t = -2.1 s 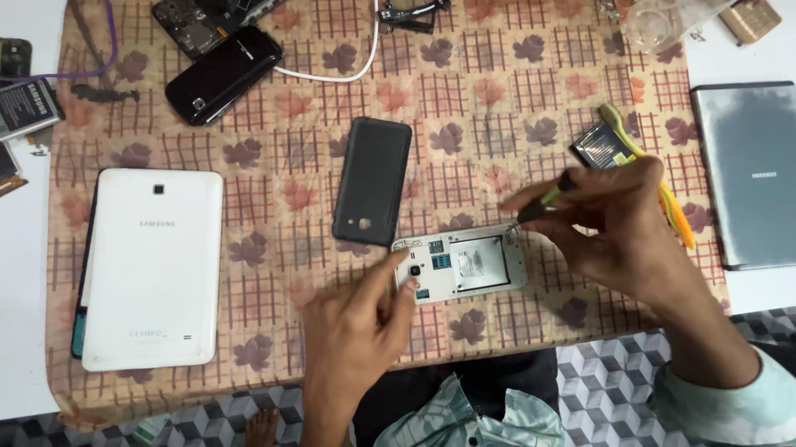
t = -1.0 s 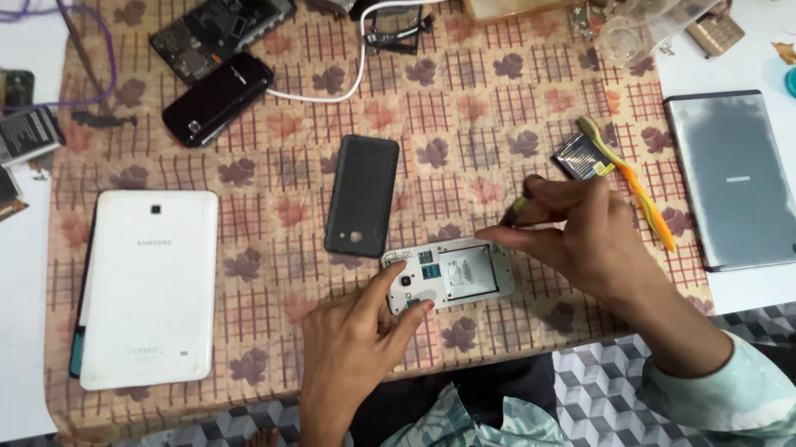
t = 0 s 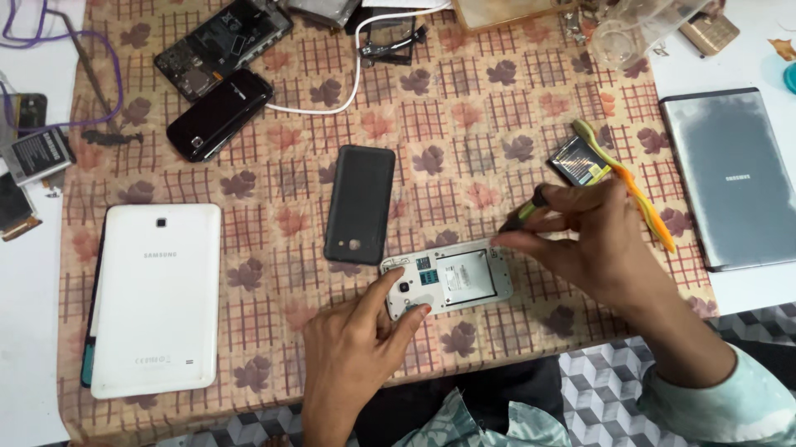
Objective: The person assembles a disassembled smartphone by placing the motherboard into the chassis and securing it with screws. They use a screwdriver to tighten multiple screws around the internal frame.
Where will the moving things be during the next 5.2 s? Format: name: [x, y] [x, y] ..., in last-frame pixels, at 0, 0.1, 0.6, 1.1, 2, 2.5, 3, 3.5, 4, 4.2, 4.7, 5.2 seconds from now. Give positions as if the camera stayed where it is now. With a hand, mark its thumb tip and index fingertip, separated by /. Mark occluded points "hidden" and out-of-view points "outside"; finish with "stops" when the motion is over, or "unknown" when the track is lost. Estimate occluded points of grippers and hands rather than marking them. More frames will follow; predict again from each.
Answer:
black and green precision screwdriver: [522, 214] [518, 219] [504, 219] [503, 218] [479, 254] [459, 264] [444, 268] [411, 270] [415, 266] [416, 259] [439, 250] [598, 250]
left hand: [422, 312]/[397, 273] [421, 311]/[398, 273] [423, 309]/[400, 272] [426, 308]/[399, 271] [424, 316]/[402, 277] [416, 317]/[392, 278] [414, 317]/[392, 278] [411, 316]/[390, 280] [412, 318]/[389, 282] [411, 316]/[390, 282] [405, 305]/[396, 281] [391, 299]/[391, 295]
right hand: [511, 233]/[565, 193] [507, 232]/[562, 196] [518, 230]/[547, 198] [507, 230]/[542, 190] [465, 273]/[526, 248] [455, 280]/[509, 253] [423, 294]/[458, 263] [406, 291]/[418, 249] [408, 292]/[418, 244] [407, 285]/[421, 237] [430, 277]/[460, 218] [555, 255]/[660, 225]

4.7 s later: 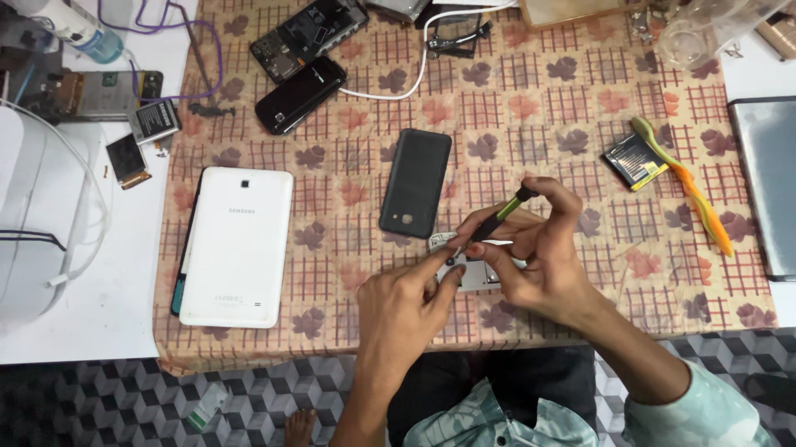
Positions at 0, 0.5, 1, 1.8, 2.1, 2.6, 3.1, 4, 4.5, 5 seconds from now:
black and green precision screwdriver: [496, 219] [662, 230] [669, 239] [653, 240] [653, 241] [646, 236] [617, 236] [537, 243] [542, 239] [527, 245]
left hand: [458, 272]/[451, 249] [444, 267]/[444, 263] [436, 274]/[441, 266] [442, 255]/[442, 250] [414, 264]/[436, 253] [452, 252]/[445, 244] [446, 258]/[442, 258] [440, 272]/[438, 248] [458, 288]/[449, 253] [460, 286]/[454, 265]
right hand: [484, 246]/[521, 186] [615, 236]/[734, 204] [624, 244]/[738, 217] [610, 247]/[721, 213] [611, 247]/[726, 212] [603, 244]/[710, 217] [572, 244]/[674, 210] [511, 254]/[577, 222] [518, 249]/[586, 216] [501, 255]/[567, 220]

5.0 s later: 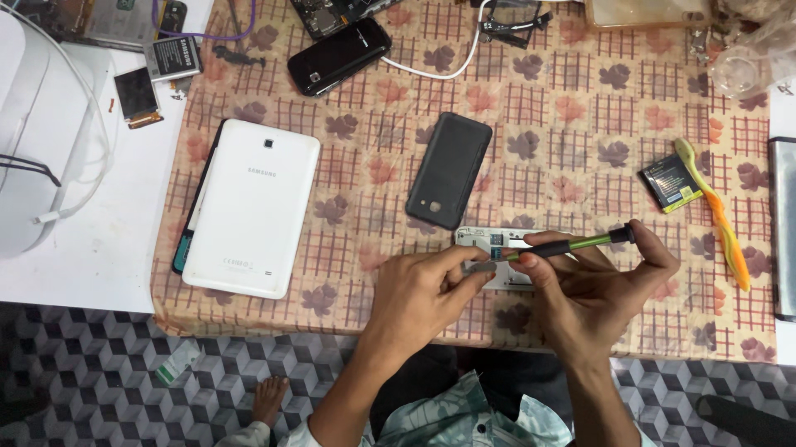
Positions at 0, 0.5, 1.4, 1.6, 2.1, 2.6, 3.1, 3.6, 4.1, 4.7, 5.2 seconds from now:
black and green precision screwdriver: [566, 246] [570, 256] [550, 278] [560, 267] [525, 230] [518, 225] [517, 226] [511, 225] [480, 227] [488, 216] [477, 233]
left hand: [484, 279]/[480, 256] [482, 275]/[479, 262] [484, 277]/[476, 254] [487, 289]/[471, 239] [484, 283]/[450, 244] [480, 286]/[452, 243] [478, 285]/[452, 243] [480, 285]/[454, 242] [484, 297]/[459, 247] stops
right hand: [534, 253]/[616, 227] [534, 259]/[615, 243] [508, 282]/[594, 280] [520, 271]/[623, 257] [502, 242]/[570, 216] [498, 244]/[555, 214] [497, 242]/[558, 215] [496, 245]/[545, 214] [477, 245]/[511, 214] [479, 240]/[514, 198] [470, 255]/[495, 223]

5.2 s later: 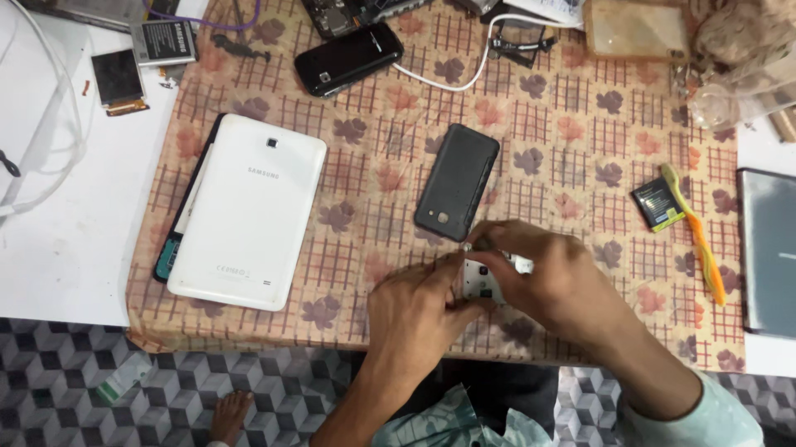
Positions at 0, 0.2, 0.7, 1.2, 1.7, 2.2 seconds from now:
right hand: [475, 264]/[501, 234] [475, 259]/[504, 223] [489, 254]/[511, 226] [482, 256]/[508, 218] [483, 256]/[492, 240] [487, 258]/[514, 237]

